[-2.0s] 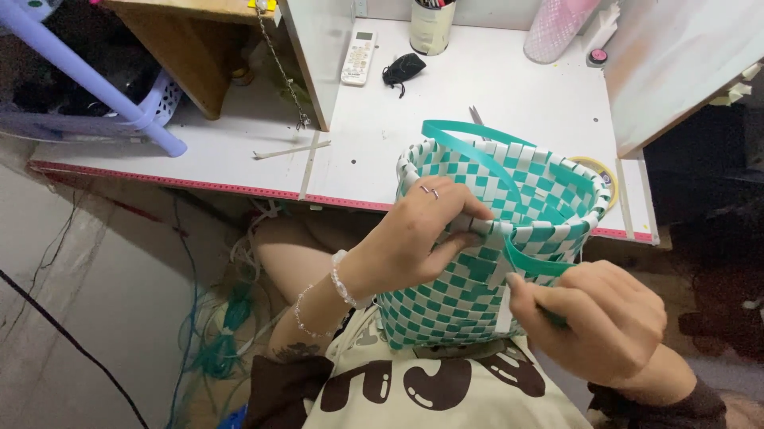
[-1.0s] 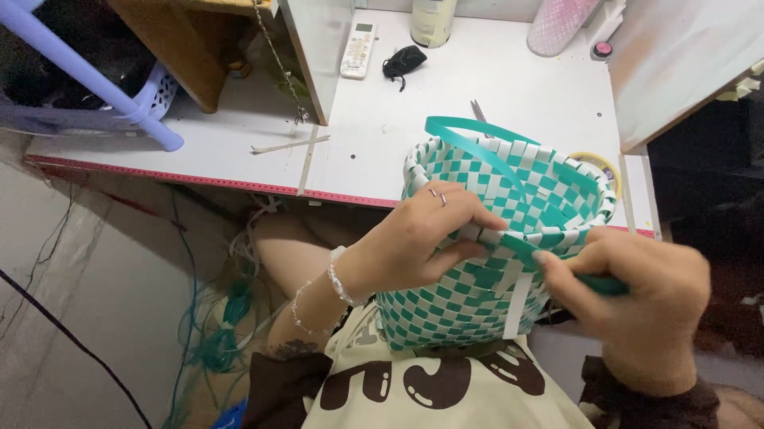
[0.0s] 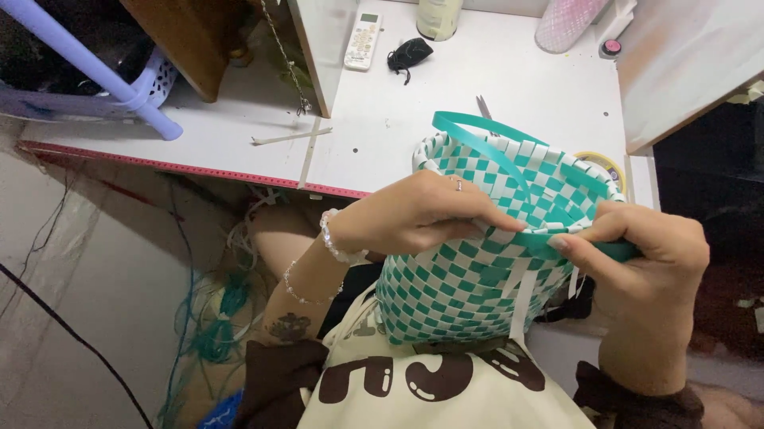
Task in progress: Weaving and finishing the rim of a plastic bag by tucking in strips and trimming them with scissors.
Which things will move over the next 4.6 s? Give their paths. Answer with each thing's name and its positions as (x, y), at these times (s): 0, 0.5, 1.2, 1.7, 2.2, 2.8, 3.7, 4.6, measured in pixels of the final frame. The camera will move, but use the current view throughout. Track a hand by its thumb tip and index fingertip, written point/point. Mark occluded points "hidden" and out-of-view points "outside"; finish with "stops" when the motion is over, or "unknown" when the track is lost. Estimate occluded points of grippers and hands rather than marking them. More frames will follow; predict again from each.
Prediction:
teal and white woven bag: (499, 238) (495, 238) (494, 240) (498, 239) (500, 234) (505, 236) (509, 236) (565, 234)
teal plastic strip: (561, 244) (555, 240) (556, 248) (558, 253) (551, 240) (554, 244) (393, 208) (463, 304)
left hand: (481, 234)/(519, 228) (480, 230)/(510, 231) (468, 231)/(498, 229) (471, 250)/(495, 226) (483, 210)/(468, 210) (472, 221)/(460, 224) (284, 155)/(272, 166) (456, 367)/(510, 312)
right hand: (553, 233)/(584, 256) (543, 230)/(572, 250) (545, 235)/(570, 259) (525, 243)/(552, 231) (523, 238)/(527, 222) (518, 233)/(549, 242) (520, 244)/(531, 227) (525, 310)/(499, 287)

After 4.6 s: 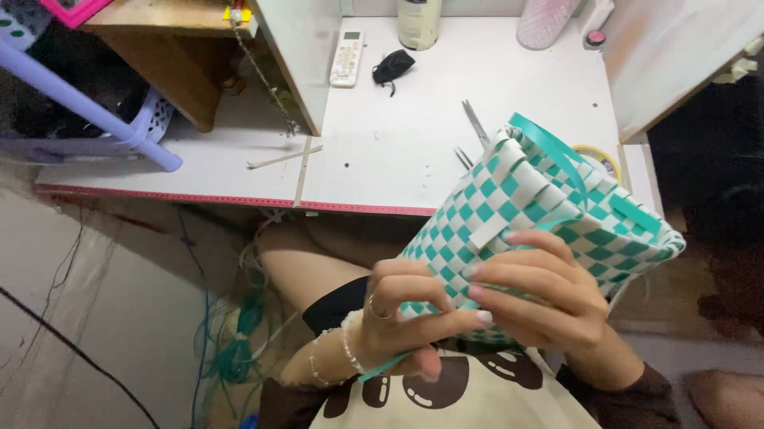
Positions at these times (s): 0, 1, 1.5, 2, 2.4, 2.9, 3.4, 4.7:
teal and white woven bag: (531, 232) (448, 239) (505, 253) (522, 245) (524, 247) (522, 246) stops
teal plastic strip: (436, 310) (399, 373) (512, 284) (553, 286) (553, 297) (536, 299) (529, 292) (530, 286)
left hand: (426, 373)/(483, 314) (372, 301)/(378, 279) (473, 255)/(486, 242) (489, 260)/(509, 236) (497, 261)/(510, 232) (492, 257)/(506, 235) (481, 238)/(495, 237) (494, 239)/(488, 234)
right hand: (498, 311)/(473, 290) outside (533, 304)/(542, 292) (568, 297)/(586, 297) (525, 316)/(542, 312) (525, 300)/(536, 304) (522, 296)/(531, 306) (526, 270)/(527, 288)

